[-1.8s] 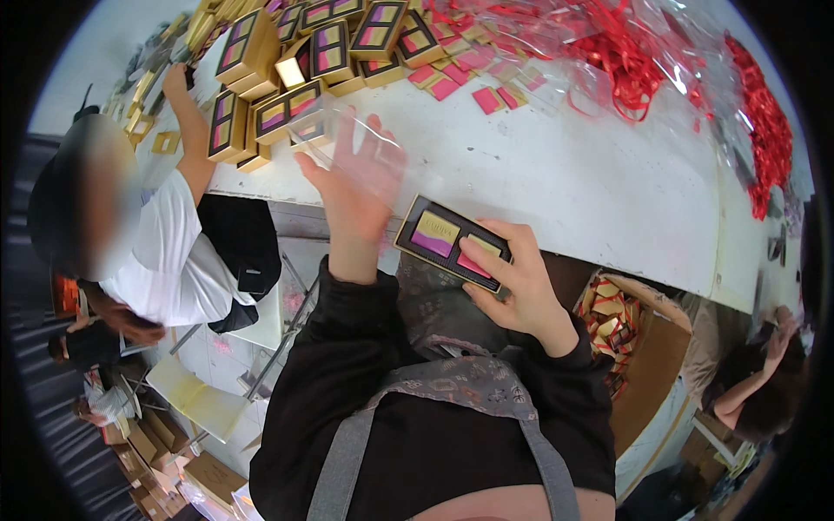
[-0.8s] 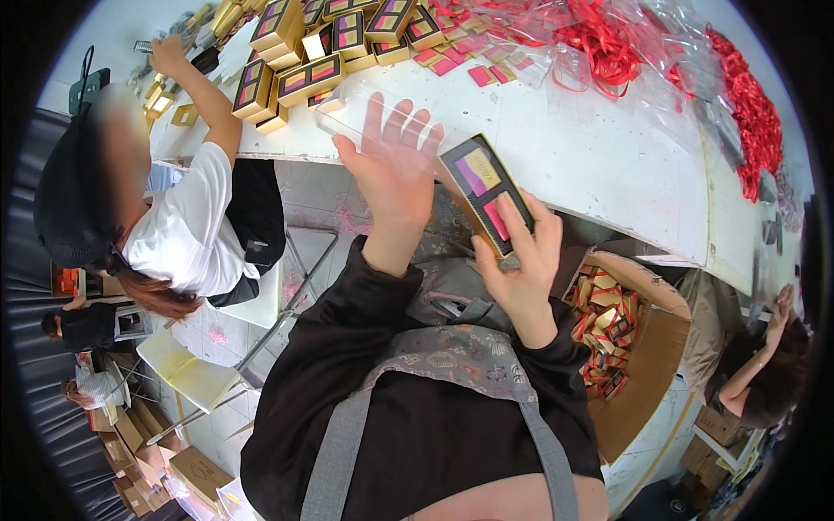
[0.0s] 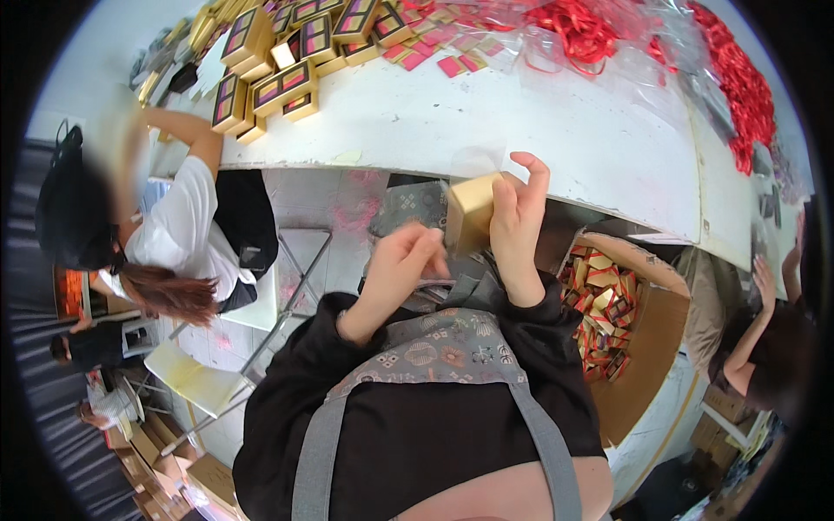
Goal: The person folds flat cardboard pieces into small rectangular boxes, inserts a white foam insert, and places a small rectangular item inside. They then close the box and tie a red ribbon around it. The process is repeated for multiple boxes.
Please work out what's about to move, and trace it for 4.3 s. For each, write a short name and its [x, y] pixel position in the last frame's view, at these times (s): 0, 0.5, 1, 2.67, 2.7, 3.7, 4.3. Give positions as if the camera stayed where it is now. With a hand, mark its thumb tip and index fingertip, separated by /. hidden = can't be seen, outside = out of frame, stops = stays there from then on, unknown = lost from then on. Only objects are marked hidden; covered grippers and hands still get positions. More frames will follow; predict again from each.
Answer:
gold chocolate box with black insert: [477, 212] [438, 231] [434, 187] [419, 101] [416, 95] [434, 137] [411, 149]
clear plastic sleeve: [440, 241] [439, 235] [437, 194] [419, 107] [416, 100] [434, 142] [411, 155]
red ribbon loop: hidden hidden hidden hidden hidden [461, 104] [416, 148]
left hand: [435, 235]/[438, 216] [438, 208]/[431, 185] [439, 190]/[428, 154] [408, 87]/[397, 54] [406, 82]/[395, 47] [394, 94]/[419, 98] [376, 86]/[409, 99]
right hand: [480, 184]/[500, 162] [448, 196]/[445, 187] [450, 158]/[442, 151] outside outside [494, 119]/[501, 112] [458, 183]/[445, 167]

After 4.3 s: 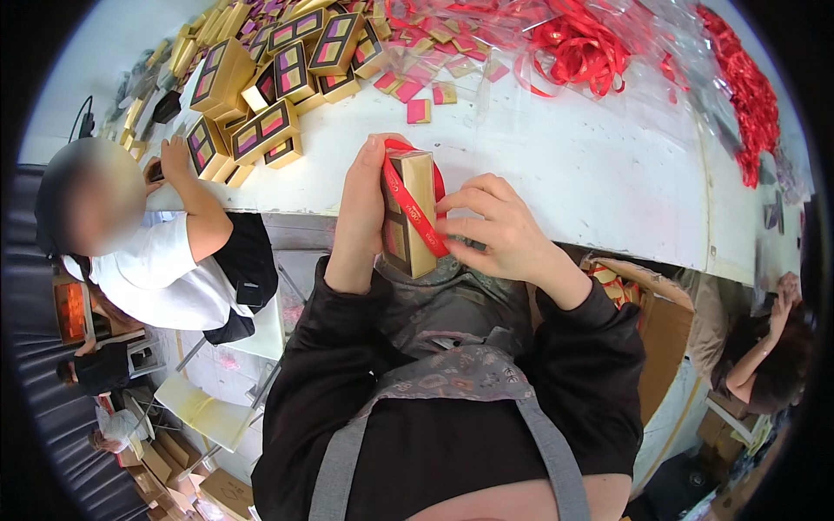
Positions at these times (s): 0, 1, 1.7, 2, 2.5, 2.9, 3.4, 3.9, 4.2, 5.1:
gold chocolate box with black insert: [409, 212] [353, 220] [365, 198] [355, 177] [365, 173] [371, 180] [366, 209] [374, 219] [365, 217] [382, 218]
clear plastic sleeve: [409, 212] [353, 220] [365, 198] [355, 177] [365, 173] [371, 180] [366, 209] [374, 219] [365, 217] [382, 218]
red ribbon loop: [414, 206] [385, 212] [379, 168] [361, 147] [359, 145] [362, 150] [369, 186] [389, 200] [371, 197] [389, 194]
left hand: [366, 135]/[404, 145] [298, 143]/[353, 143] [352, 165]/[332, 122] [328, 134]/[343, 115] [347, 144]/[315, 141] [355, 156]/[305, 154] [327, 188]/[321, 172] [336, 198]/[339, 172] [325, 192]/[342, 167] [343, 196]/[350, 176]
right hand: [461, 241]/[447, 228] [422, 260]/[406, 253] [414, 254]/[408, 224] [413, 235]/[409, 228] [426, 212]/[421, 224] [433, 214]/[432, 228] [424, 222]/[411, 232] [433, 240]/[423, 250] [432, 232]/[427, 249] [448, 236]/[434, 234]

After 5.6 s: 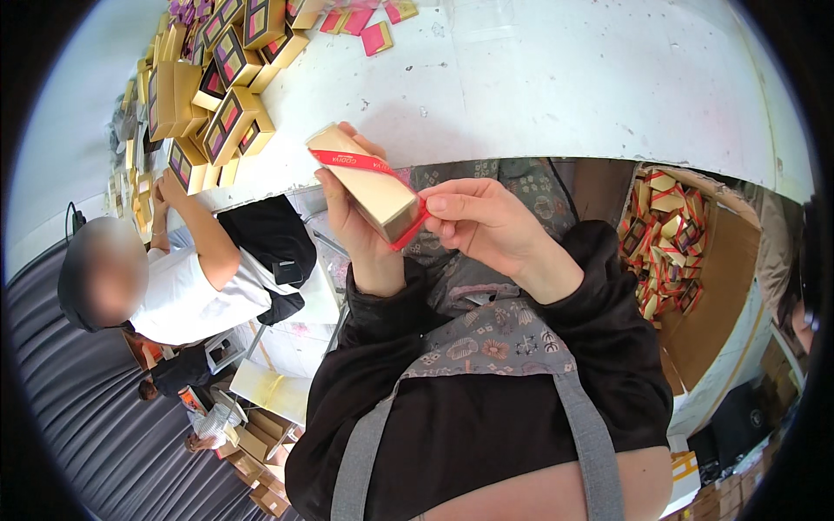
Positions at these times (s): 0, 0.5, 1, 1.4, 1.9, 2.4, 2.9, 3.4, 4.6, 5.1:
gold chocolate box with black insert: [366, 185] [367, 182] [364, 191] [625, 244] hidden hidden hidden hidden hidden hidden
clear plastic sleeve: [366, 185] [367, 182] [364, 191] [625, 244] hidden hidden hidden hidden hidden hidden
red ribbon loop: [362, 164] [365, 162] [366, 194] [617, 233] hidden hidden hidden hidden hidden hidden
gold chocolate box with black insert: [231, 124] [231, 124] [231, 124] [231, 124] [231, 124] [231, 124] [309, 43] [462, 177] [479, 241] [480, 240]
clear plastic sleeve: hidden hidden hidden hidden [491, 6] [222, 237] [257, 151] [285, 155] [479, 240] [479, 231]
left hand: [309, 177]/[334, 129] [308, 175]/[338, 122] [330, 166]/[363, 117] [552, 239]/[518, 168] [391, 153]/[440, 121] [189, 262]/[199, 210] [213, 167]/[237, 118] [244, 186]/[275, 118] [477, 203]/[458, 165] [493, 229]/[460, 177]
right hand: [434, 192]/[415, 197] [423, 216]/[419, 210] [410, 276]/[410, 239] [630, 278]/[639, 227] [546, 83]/[524, 40] [256, 137]/[224, 117] [334, 61]/[309, 28] [505, 185]/[468, 138] [479, 177]/[488, 159] [494, 195]/[483, 175]

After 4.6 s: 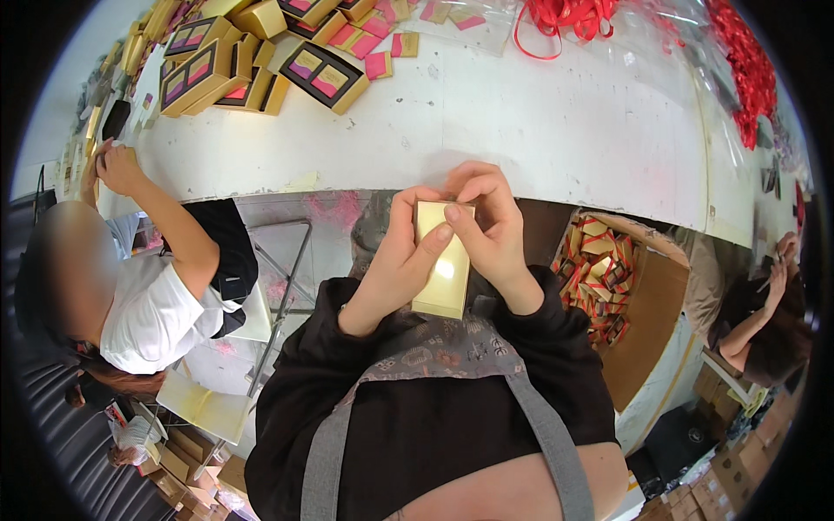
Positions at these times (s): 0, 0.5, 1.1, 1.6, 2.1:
gold chocolate box with black insert: [443, 258] [447, 256] [425, 214] [421, 128] [420, 132]
clear plastic sleeve: [443, 258] [446, 249] [426, 213] [421, 127] [420, 133]
red ribbon loop: hidden hidden hidden [625, 10] [424, 92]
left hand: [444, 225]/[432, 190] [456, 249]/[437, 200] [422, 201]/[412, 148] [407, 112]/[381, 58] [416, 72]/[397, 50]
right hand: [451, 203]/[461, 188] [463, 219]/[456, 202] [502, 207]/[500, 192] outside [446, 62]/[439, 56]

